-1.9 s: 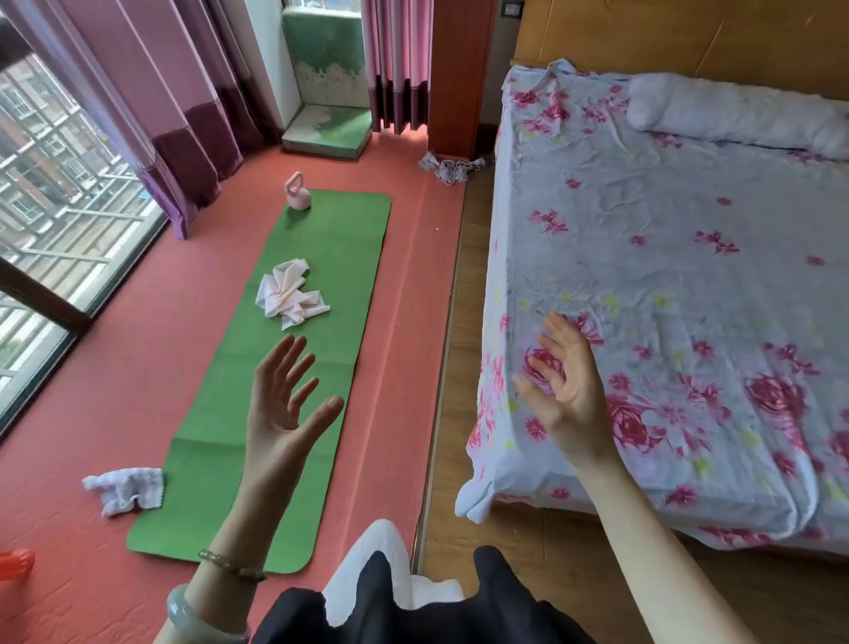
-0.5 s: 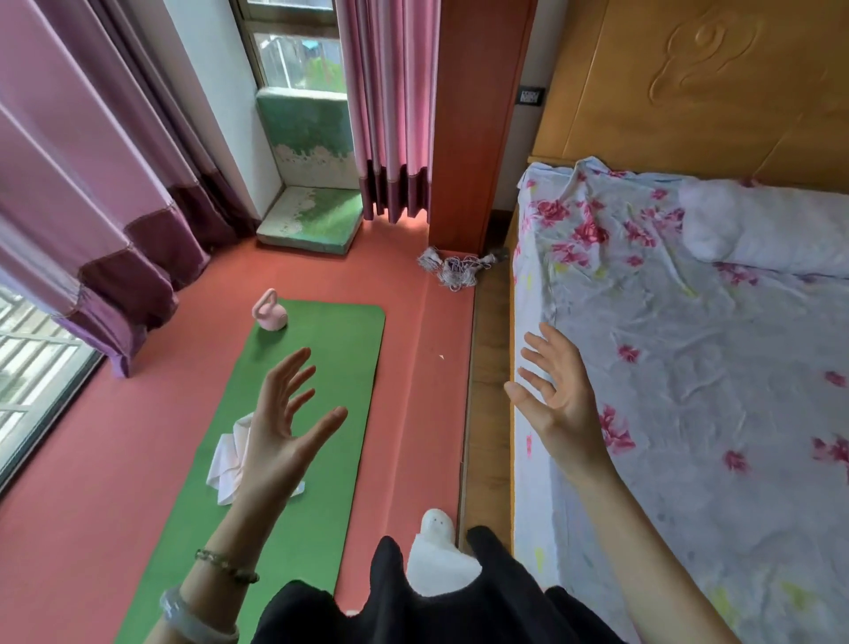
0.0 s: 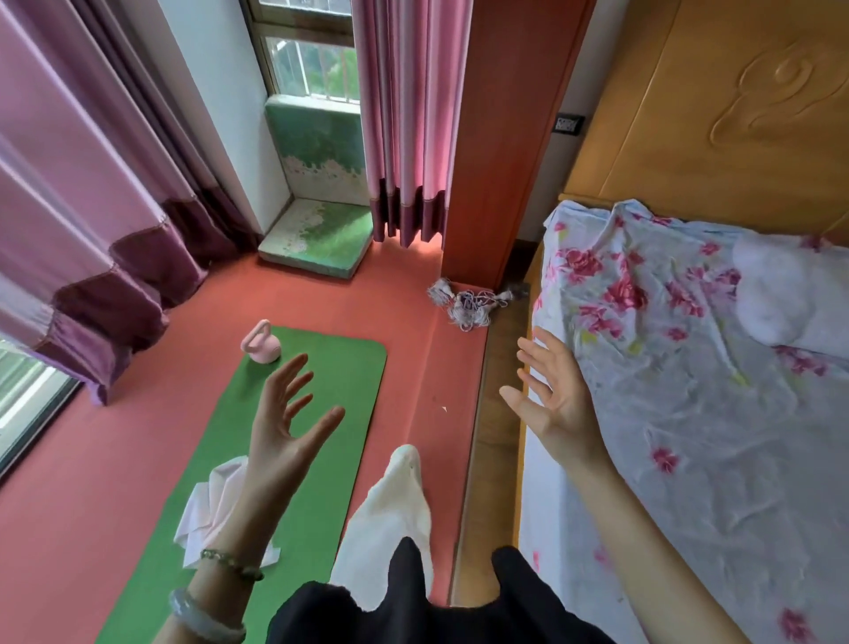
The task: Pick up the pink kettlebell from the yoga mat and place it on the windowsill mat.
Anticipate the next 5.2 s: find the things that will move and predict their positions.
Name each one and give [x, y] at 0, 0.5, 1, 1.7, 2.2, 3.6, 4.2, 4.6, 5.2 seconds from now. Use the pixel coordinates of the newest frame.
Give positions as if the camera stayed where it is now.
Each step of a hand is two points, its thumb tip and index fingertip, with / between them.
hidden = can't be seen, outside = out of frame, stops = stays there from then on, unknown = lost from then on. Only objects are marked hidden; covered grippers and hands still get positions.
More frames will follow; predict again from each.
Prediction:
pink kettlebell: [261, 344] [261, 344] [261, 344] [261, 344] [261, 344] [261, 344] [261, 344] [259, 342] [250, 318]
left hand: [347, 412]/[312, 355] [367, 198]/[338, 166] [361, 132]/[326, 116] [323, 111]/[290, 94] [238, 98]/[202, 95] [208, 220]/[196, 238] [253, 332]/[254, 339] [257, 343]/[241, 342] [253, 322]/[247, 319]
right hand: [502, 390]/[521, 328] [471, 190]/[484, 154] [437, 128]/[438, 92] [362, 77]/[348, 48] [272, 63]/[254, 44] [177, 204]/[154, 216] [242, 305]/[230, 317] [262, 324]/[258, 333] [247, 297]/[243, 295]

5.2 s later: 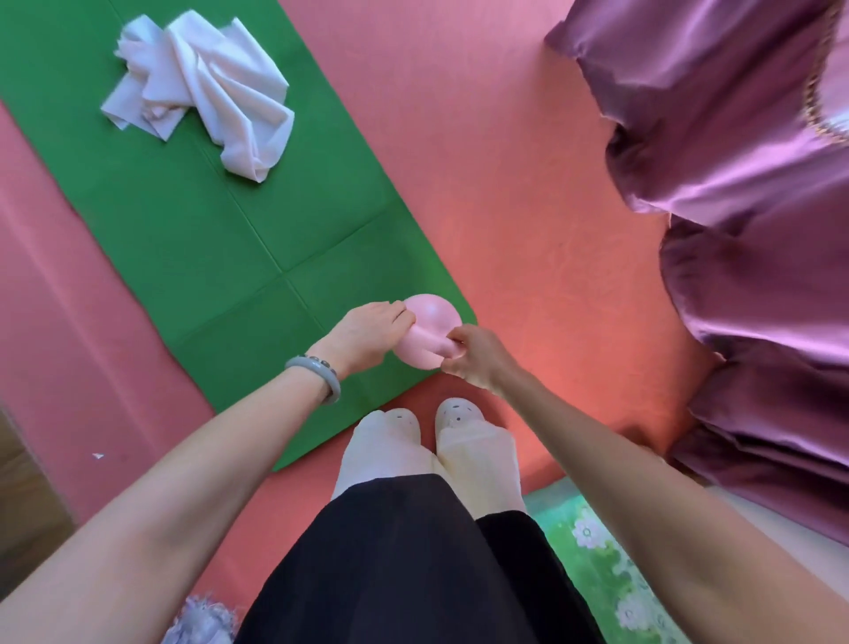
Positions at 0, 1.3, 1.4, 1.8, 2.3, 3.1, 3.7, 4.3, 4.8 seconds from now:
pink kettlebell: [427, 332] hidden hidden hidden hidden outside outside outside outside

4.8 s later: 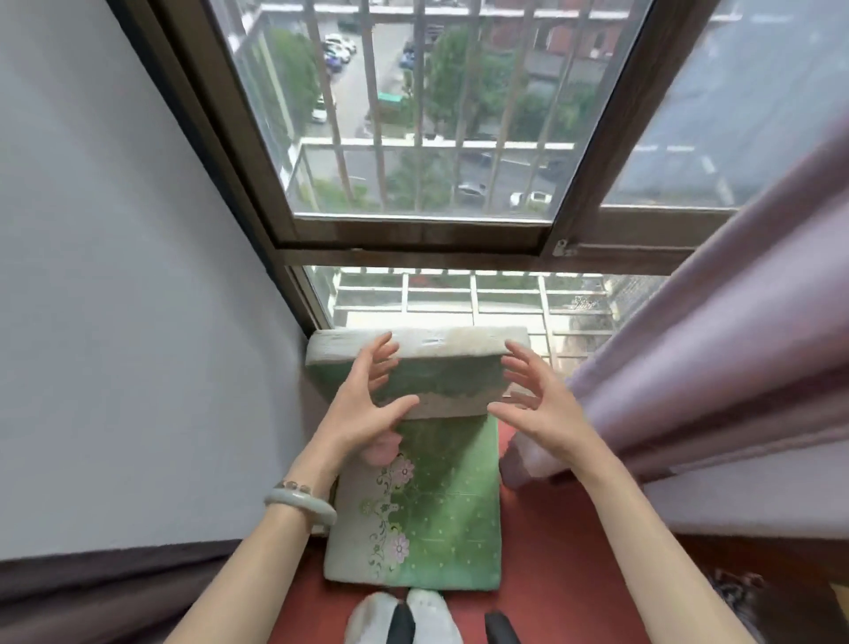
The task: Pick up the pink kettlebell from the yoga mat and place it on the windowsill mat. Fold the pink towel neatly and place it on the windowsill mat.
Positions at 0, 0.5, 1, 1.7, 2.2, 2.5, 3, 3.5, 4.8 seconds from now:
left hand: [418, 398]/[392, 333] [549, 540]/[552, 351] unknown
right hand: [486, 408]/[503, 341] [711, 607]/outside unknown

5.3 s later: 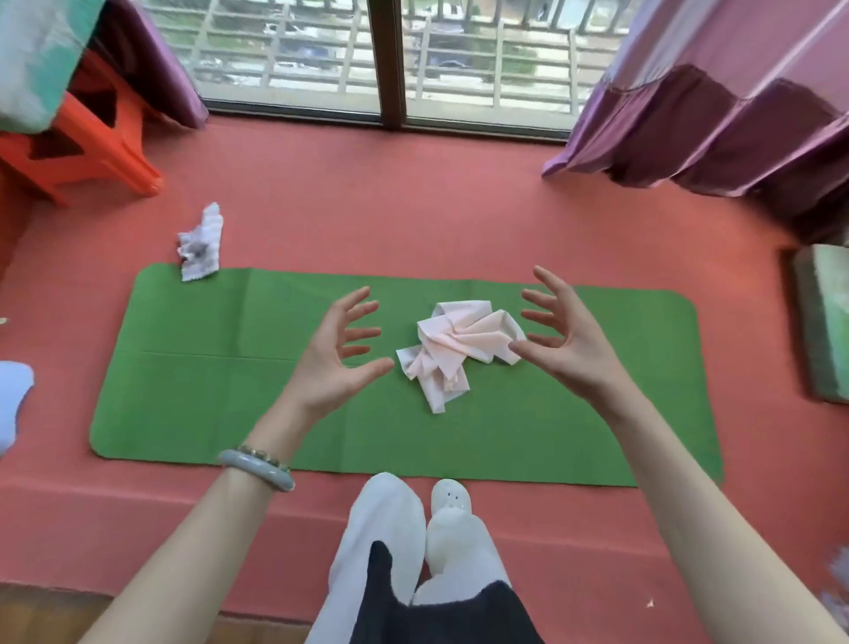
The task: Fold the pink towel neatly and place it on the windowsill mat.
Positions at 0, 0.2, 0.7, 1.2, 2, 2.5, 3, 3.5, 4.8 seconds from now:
pale pink towel: [454, 347] [454, 347] [454, 347] [453, 350] [448, 350] [456, 323] [433, 350] stops
left hand: [394, 361]/[369, 289] [404, 360]/[391, 308] [412, 349]/[418, 318] [421, 351]/[424, 329] [448, 335]/[446, 327] [408, 316]/[413, 319] [390, 330]/[399, 334] [386, 374]/[377, 369] [428, 311]/[427, 314]
right hand: [509, 340]/[532, 265] [484, 345]/[500, 292] [454, 342]/[452, 310] [464, 347]/[460, 329] [460, 320]/[458, 323] [492, 310]/[487, 311] [495, 350]/[481, 344] [489, 347]/[506, 336] [465, 341]/[457, 326]

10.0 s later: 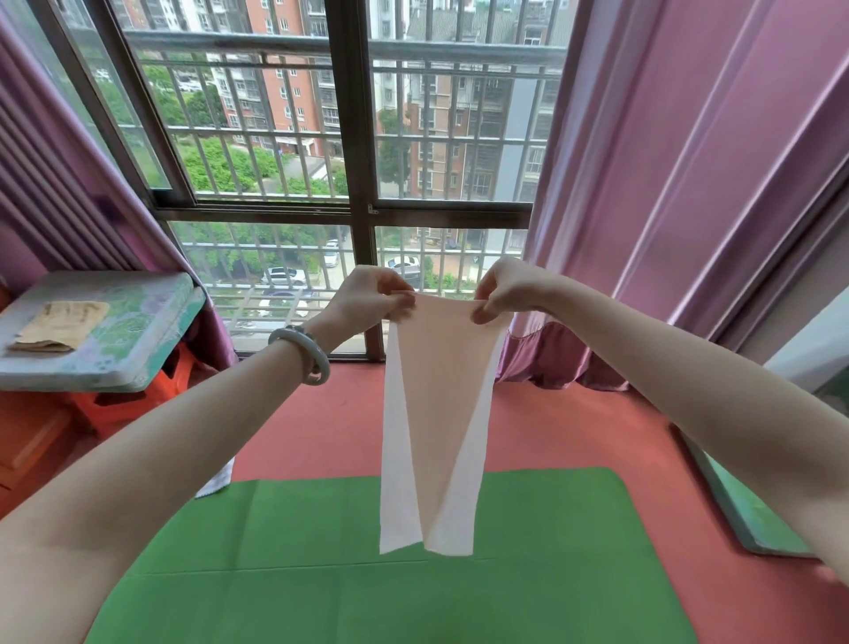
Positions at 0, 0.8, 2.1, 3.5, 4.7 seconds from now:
pale pink towel: [435, 418] [420, 386] [415, 461] [423, 429] [429, 425]
left hand: [413, 301]/[413, 299] [412, 382]/[401, 356] [440, 407]/[433, 392] [397, 377]/[392, 353] [397, 355]/[394, 354]
right hand: [474, 318]/[472, 313] [411, 265]/[412, 266] [460, 427]/[461, 444] [458, 381]/[445, 358] [452, 362]/[463, 366]

